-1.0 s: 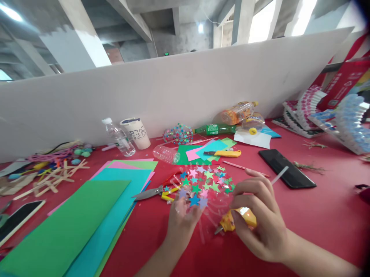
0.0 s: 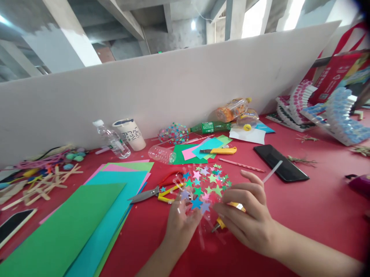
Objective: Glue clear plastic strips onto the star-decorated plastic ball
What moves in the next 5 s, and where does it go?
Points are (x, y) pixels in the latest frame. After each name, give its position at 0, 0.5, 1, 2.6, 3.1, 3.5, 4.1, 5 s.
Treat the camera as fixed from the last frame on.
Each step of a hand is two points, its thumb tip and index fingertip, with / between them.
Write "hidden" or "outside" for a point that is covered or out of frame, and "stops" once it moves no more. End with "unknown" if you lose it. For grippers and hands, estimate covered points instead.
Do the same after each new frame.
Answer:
star-decorated clear plastic ball: (201, 196) (193, 193) (193, 193) (187, 196) (190, 195) (194, 194) stops
left hand: (199, 205)/(188, 192) (201, 198)/(191, 194) (201, 199)/(191, 193) (178, 208)/(197, 202) (192, 199)/(183, 190) (196, 201)/(188, 191) (201, 198)/(193, 194) (202, 199)/(193, 194)
right hand: (224, 203)/(216, 210) (219, 215)/(213, 209) (219, 219)/(214, 219) (230, 205)/(227, 212) (221, 209)/(219, 206) (219, 214)/(213, 213) (218, 212)/(210, 212) (217, 208)/(212, 205)

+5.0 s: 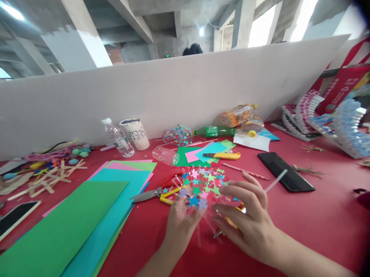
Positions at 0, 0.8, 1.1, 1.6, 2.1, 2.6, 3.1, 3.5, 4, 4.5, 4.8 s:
star-decorated clear plastic ball: (199, 195) (197, 197) (206, 201) (196, 196) (194, 196) (196, 198) (194, 194) (196, 198) (193, 198) (197, 197) (198, 197)
left hand: (205, 203)/(196, 198) (201, 202)/(192, 193) (205, 211)/(196, 203) (203, 201)/(191, 190) (200, 201)/(192, 189) (199, 203)/(191, 193) (203, 199)/(192, 192) (200, 205)/(191, 198) (198, 203)/(191, 199) (205, 201)/(192, 191) (205, 202)/(194, 194)
right hand: (222, 213)/(216, 210) (228, 217)/(222, 222) (233, 217)/(225, 220) (228, 222)/(220, 215) (230, 218)/(226, 220) (229, 214)/(222, 215) (227, 217)/(219, 224) (229, 218)/(220, 211) (241, 213)/(234, 219) (230, 225)/(220, 232) (233, 221)/(224, 228)

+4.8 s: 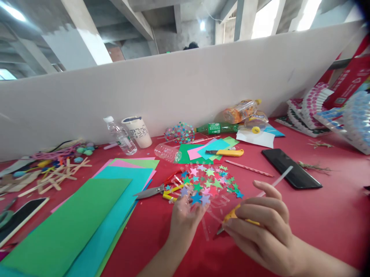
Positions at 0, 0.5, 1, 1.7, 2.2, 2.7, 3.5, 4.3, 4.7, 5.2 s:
left hand: (208, 199)/(196, 191) (207, 198)/(194, 189) (206, 197)/(195, 188) (206, 197)/(197, 188) (208, 203)/(202, 197) (208, 199)/(199, 191) (203, 203)/(196, 191) (205, 201)/(197, 194) (207, 201)/(198, 203) (207, 201)/(199, 201)
right hand: (236, 218)/(228, 225) (221, 220)/(216, 213) (234, 221)/(227, 228) (222, 219)/(217, 215) (232, 217)/(223, 221) (226, 214)/(221, 209) (226, 218)/(223, 221) (227, 218)/(220, 213) (225, 214)/(219, 211) (224, 214)/(219, 211)

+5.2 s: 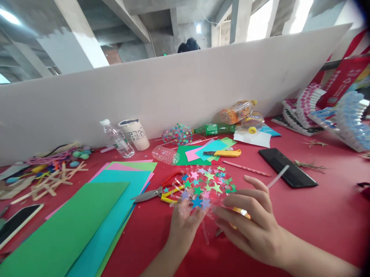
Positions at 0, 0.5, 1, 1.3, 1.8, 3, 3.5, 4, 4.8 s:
right hand: (223, 216)/(217, 213) (224, 216)/(218, 209) (224, 217)/(217, 214) (227, 215)/(221, 223) (226, 219)/(218, 217) (224, 216)/(222, 220) (228, 218)/(220, 209) (238, 215)/(230, 219) (230, 223)/(222, 228)

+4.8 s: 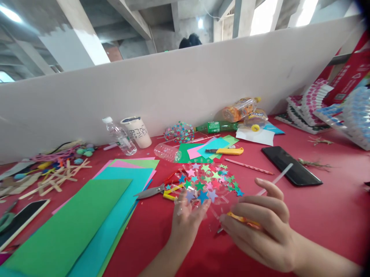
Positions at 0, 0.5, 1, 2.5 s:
left hand: (202, 201)/(191, 190) (207, 201)/(197, 195) (207, 204)/(197, 194) (209, 204)/(200, 193)

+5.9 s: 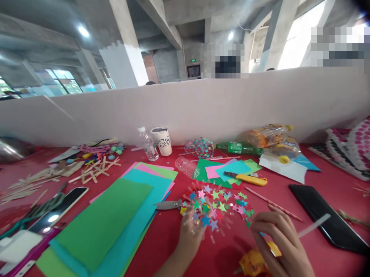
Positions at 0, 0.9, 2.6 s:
star-decorated clear plastic ball: (207, 209) (194, 189) (197, 201)
red and yellow handled scissors: (179, 204) (179, 204) (226, 203)
left hand: (205, 221)/(202, 221) (202, 203)/(197, 195) (196, 218)/(199, 222)
right hand: (261, 234)/(254, 232) (276, 207)/(275, 211) (231, 212)/(236, 211)

